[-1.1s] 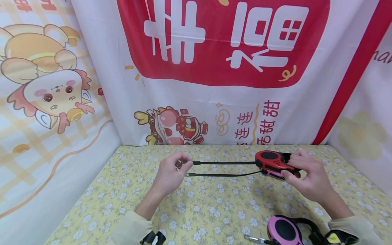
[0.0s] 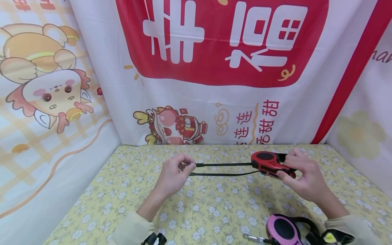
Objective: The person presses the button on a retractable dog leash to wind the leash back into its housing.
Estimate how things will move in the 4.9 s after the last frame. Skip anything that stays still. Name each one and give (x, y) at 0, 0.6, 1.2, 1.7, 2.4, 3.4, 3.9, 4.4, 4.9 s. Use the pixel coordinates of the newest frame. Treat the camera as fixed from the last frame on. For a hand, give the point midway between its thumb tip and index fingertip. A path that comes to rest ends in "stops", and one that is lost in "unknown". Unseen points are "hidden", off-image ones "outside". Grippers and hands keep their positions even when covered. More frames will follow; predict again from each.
left hand: (192, 165) (194, 167) (195, 167) (196, 168) (196, 168) (198, 169) stops
right hand: (279, 174) (278, 175) (277, 175) (276, 175) (275, 176) (274, 176) (273, 177) stops

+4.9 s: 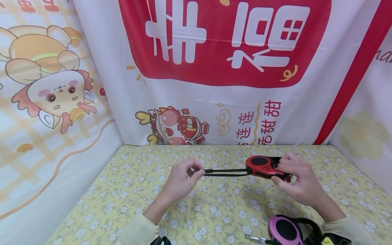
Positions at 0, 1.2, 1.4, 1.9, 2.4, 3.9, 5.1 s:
red retractable dog leash: (266, 166) (265, 168) (265, 168) (264, 168) (262, 169) (255, 172) (251, 174)
left hand: (201, 171) (206, 175) (207, 176) (208, 177) (210, 178) (212, 180) (217, 182)
right hand: (273, 179) (271, 180) (270, 180) (270, 181) (269, 182) (262, 185) (259, 188)

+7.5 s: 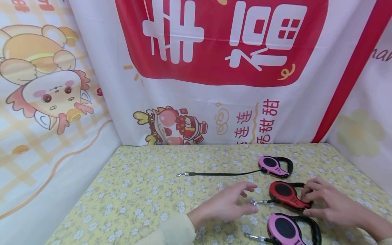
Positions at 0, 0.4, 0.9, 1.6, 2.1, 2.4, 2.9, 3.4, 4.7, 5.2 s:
pink retractable dog leash: (274, 166) (274, 166) (274, 166) (270, 166) (272, 164) (276, 167) (280, 154) (279, 149) (271, 146) (270, 144)
left hand: (255, 197) (241, 190) (198, 172) (186, 178) (182, 181) (176, 182) (171, 151) (167, 149) (170, 149) (174, 148)
right hand: (297, 208) (294, 185) (279, 168) (275, 174) (277, 170) (280, 170) (286, 159) (288, 159) (280, 157) (279, 157)

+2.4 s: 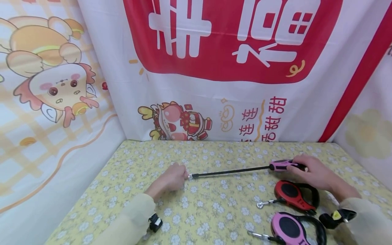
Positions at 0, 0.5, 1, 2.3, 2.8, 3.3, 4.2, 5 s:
pink retractable dog leash: (286, 165) (291, 152) (291, 148) (285, 144) (284, 142) (283, 144) (283, 145) (280, 146)
left hand: (180, 178) (175, 147) (172, 144) (175, 144) (178, 144) (181, 145) (183, 147) (186, 149)
right hand: (286, 169) (292, 158) (294, 158) (287, 156) (286, 156) (285, 156) (283, 156) (280, 158)

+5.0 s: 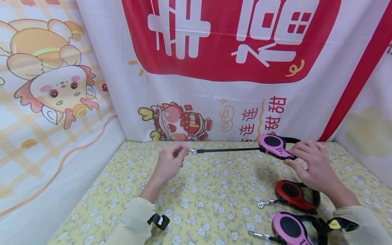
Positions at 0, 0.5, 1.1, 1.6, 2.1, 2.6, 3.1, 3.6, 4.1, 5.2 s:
pink retractable dog leash: (279, 146) (277, 147) (277, 148) (276, 148) (275, 148) (274, 149) (274, 151) (274, 151) (273, 151) (271, 153)
left hand: (186, 150) (188, 151) (189, 152) (190, 153) (191, 153) (191, 154) (192, 154) (193, 155) (194, 156) (197, 159)
right hand: (280, 158) (278, 159) (278, 160) (278, 160) (278, 161) (277, 162) (276, 162) (276, 162) (276, 162) (273, 163)

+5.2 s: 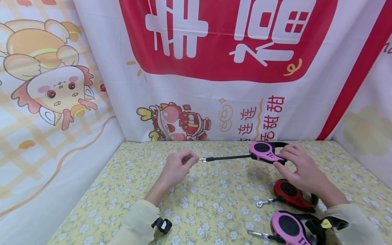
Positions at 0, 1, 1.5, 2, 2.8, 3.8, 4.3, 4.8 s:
pink retractable dog leash: (269, 152) (268, 152) (268, 152) (266, 153) (265, 154) (263, 155) stops
left hand: (195, 159) (198, 161) (197, 161) (198, 161) (199, 162) (202, 165) stops
right hand: (271, 162) (271, 163) (270, 163) (269, 163) (268, 164) (265, 165) stops

